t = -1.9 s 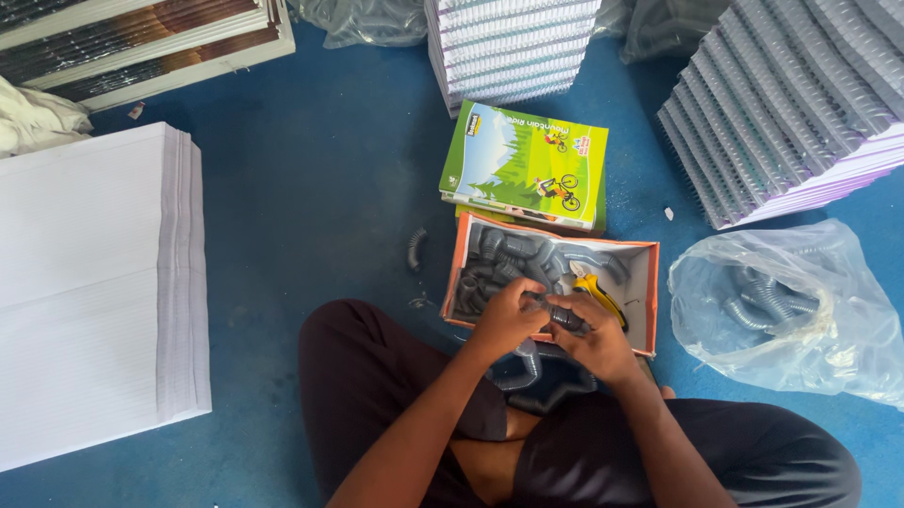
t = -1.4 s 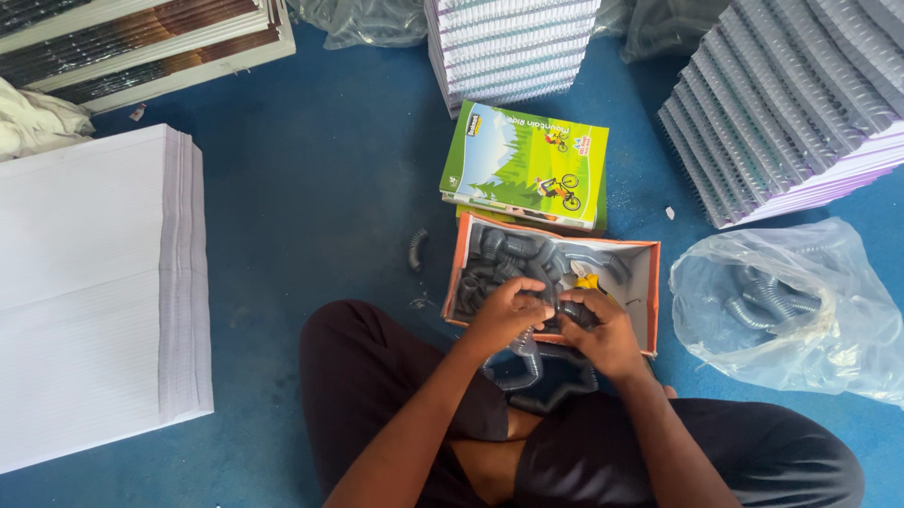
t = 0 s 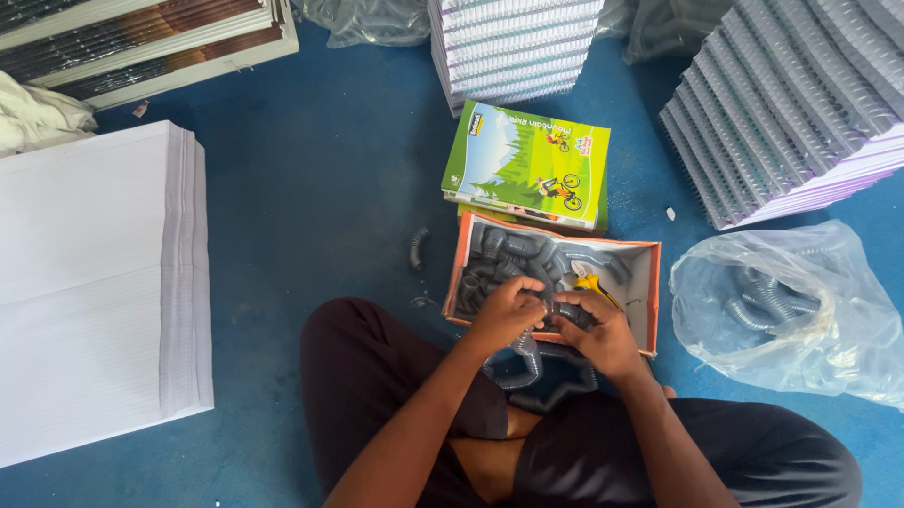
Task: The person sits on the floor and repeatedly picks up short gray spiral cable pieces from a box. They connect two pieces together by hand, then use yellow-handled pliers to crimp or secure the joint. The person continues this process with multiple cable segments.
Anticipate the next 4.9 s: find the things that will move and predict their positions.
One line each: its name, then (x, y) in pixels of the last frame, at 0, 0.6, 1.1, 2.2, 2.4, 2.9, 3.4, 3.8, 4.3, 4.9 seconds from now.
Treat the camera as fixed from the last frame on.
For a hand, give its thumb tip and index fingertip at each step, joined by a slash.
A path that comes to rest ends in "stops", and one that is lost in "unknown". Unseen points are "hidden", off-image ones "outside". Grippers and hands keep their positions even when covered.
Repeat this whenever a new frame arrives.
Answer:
yellow-handled pliers: (590, 285) (590, 285) (590, 285) (590, 285) (589, 286) (587, 286) (585, 286) (577, 286) (553, 294) (552, 300)
left hand: (547, 307)/(544, 288) (547, 317)/(546, 289) (539, 315)/(540, 288) (544, 308)/(548, 305) (540, 297)/(543, 293) (523, 285)/(525, 278) (511, 276)/(511, 269) (512, 274)/(511, 266) (515, 277)/(515, 269) (521, 278)/(520, 268)
right hand: (557, 323)/(557, 298) (560, 321)/(559, 300) (552, 336)/(542, 303) (556, 311)/(551, 291) (554, 311)/(560, 278) (589, 306)/(595, 293) (579, 308)/(593, 299) (571, 298)/(587, 287) (558, 313)/(561, 291) (554, 315)/(565, 301)

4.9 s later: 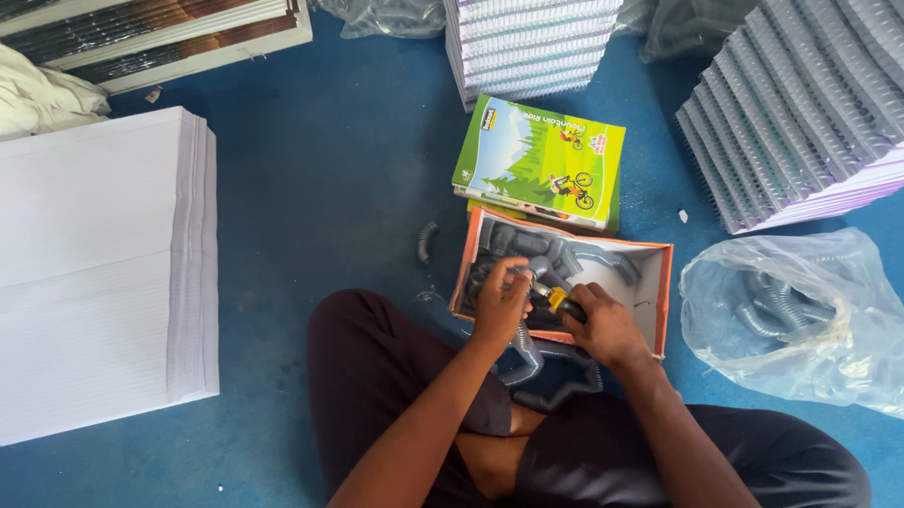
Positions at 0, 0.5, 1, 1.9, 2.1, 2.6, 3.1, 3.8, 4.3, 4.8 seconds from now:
yellow-handled pliers: (559, 299) (601, 271) stops
long gray spiral coil: (521, 336) (520, 337) (514, 327) (567, 296) (560, 300) (543, 302) (535, 296) stops
left hand: (529, 276)/(527, 266) (524, 271)/(530, 271) (489, 248)/(521, 255) (581, 328)/(575, 286) (576, 327)/(569, 270) (553, 311)/(554, 283) (560, 313)/(554, 278) (557, 309)/(556, 297) (547, 304)/(549, 293) (550, 304)/(552, 295)
right hand: (560, 314)/(571, 301) (594, 291)/(610, 273) (579, 288)/(591, 271) (597, 277)/(588, 285) (567, 299)/(567, 307) (579, 303)/(584, 288) (575, 304)/(566, 305) (569, 318)/(563, 310) (573, 310)/(569, 303) (559, 319)/(556, 308)

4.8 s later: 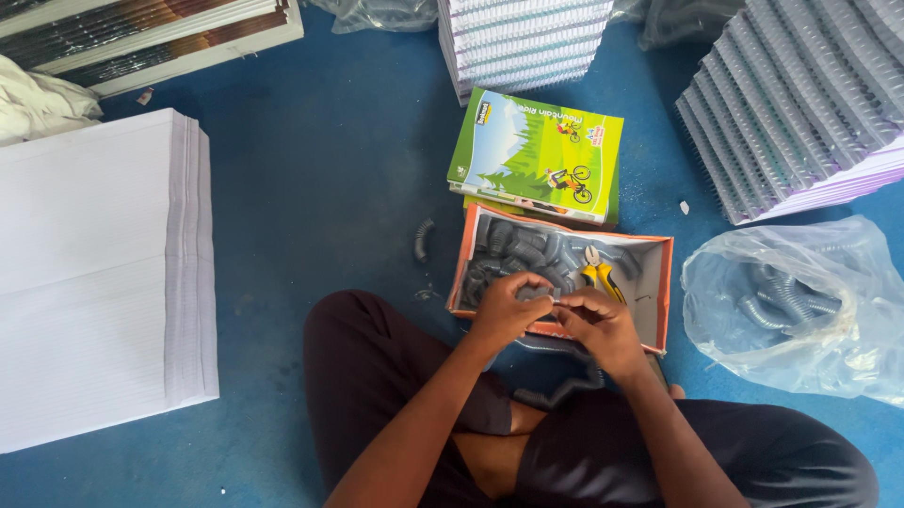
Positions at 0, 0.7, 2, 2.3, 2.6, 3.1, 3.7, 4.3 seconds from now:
right hand: (560, 315)/(556, 304) (574, 302)/(568, 294) (565, 307)/(561, 300) (560, 310)/(562, 305) (572, 300)/(568, 297) (556, 312)/(563, 305) (574, 298)/(571, 295) (555, 313)/(562, 304)

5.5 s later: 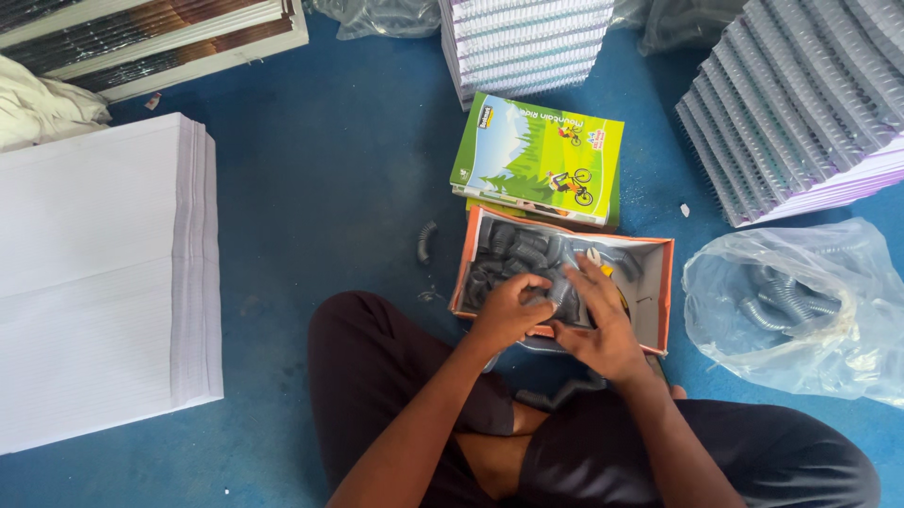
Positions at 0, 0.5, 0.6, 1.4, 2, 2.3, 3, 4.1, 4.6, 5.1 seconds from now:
right hand: (558, 329)/(567, 271) (564, 319)/(566, 291) (566, 317)/(568, 289) (560, 322)/(562, 296) (561, 319)/(567, 290) (555, 321)/(556, 293) (566, 318)/(568, 291) (567, 316)/(569, 291) (557, 324)/(558, 300) (567, 316)/(568, 289)

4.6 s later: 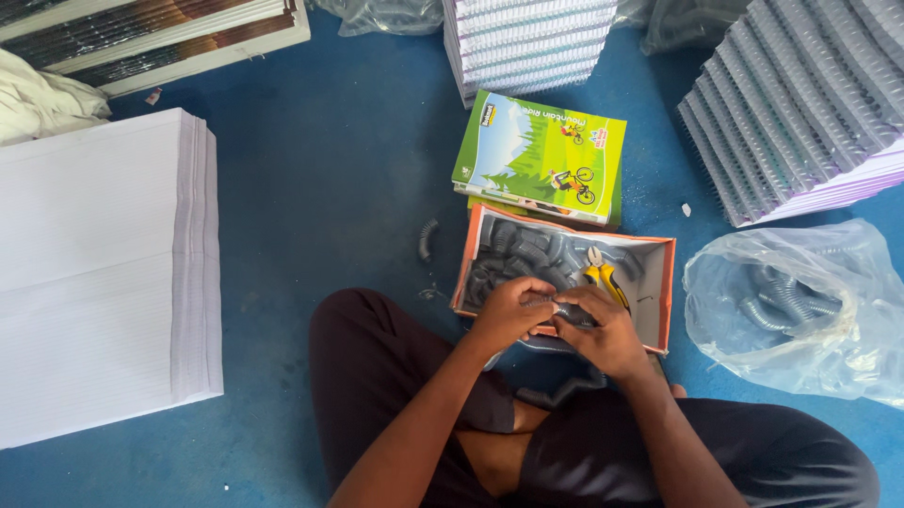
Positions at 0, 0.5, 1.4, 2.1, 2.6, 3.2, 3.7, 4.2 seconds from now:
long gray spiral coil: (540, 302) (540, 301) (538, 303) (537, 303) (539, 303) (536, 305) (536, 305) (521, 318)
right hand: (557, 322)/(558, 299) (567, 315)/(568, 288) (561, 318)/(564, 293) (555, 329)/(552, 298) (563, 319)/(563, 294) (550, 331)/(549, 300) (564, 314)/(558, 295) (556, 307)/(557, 276)

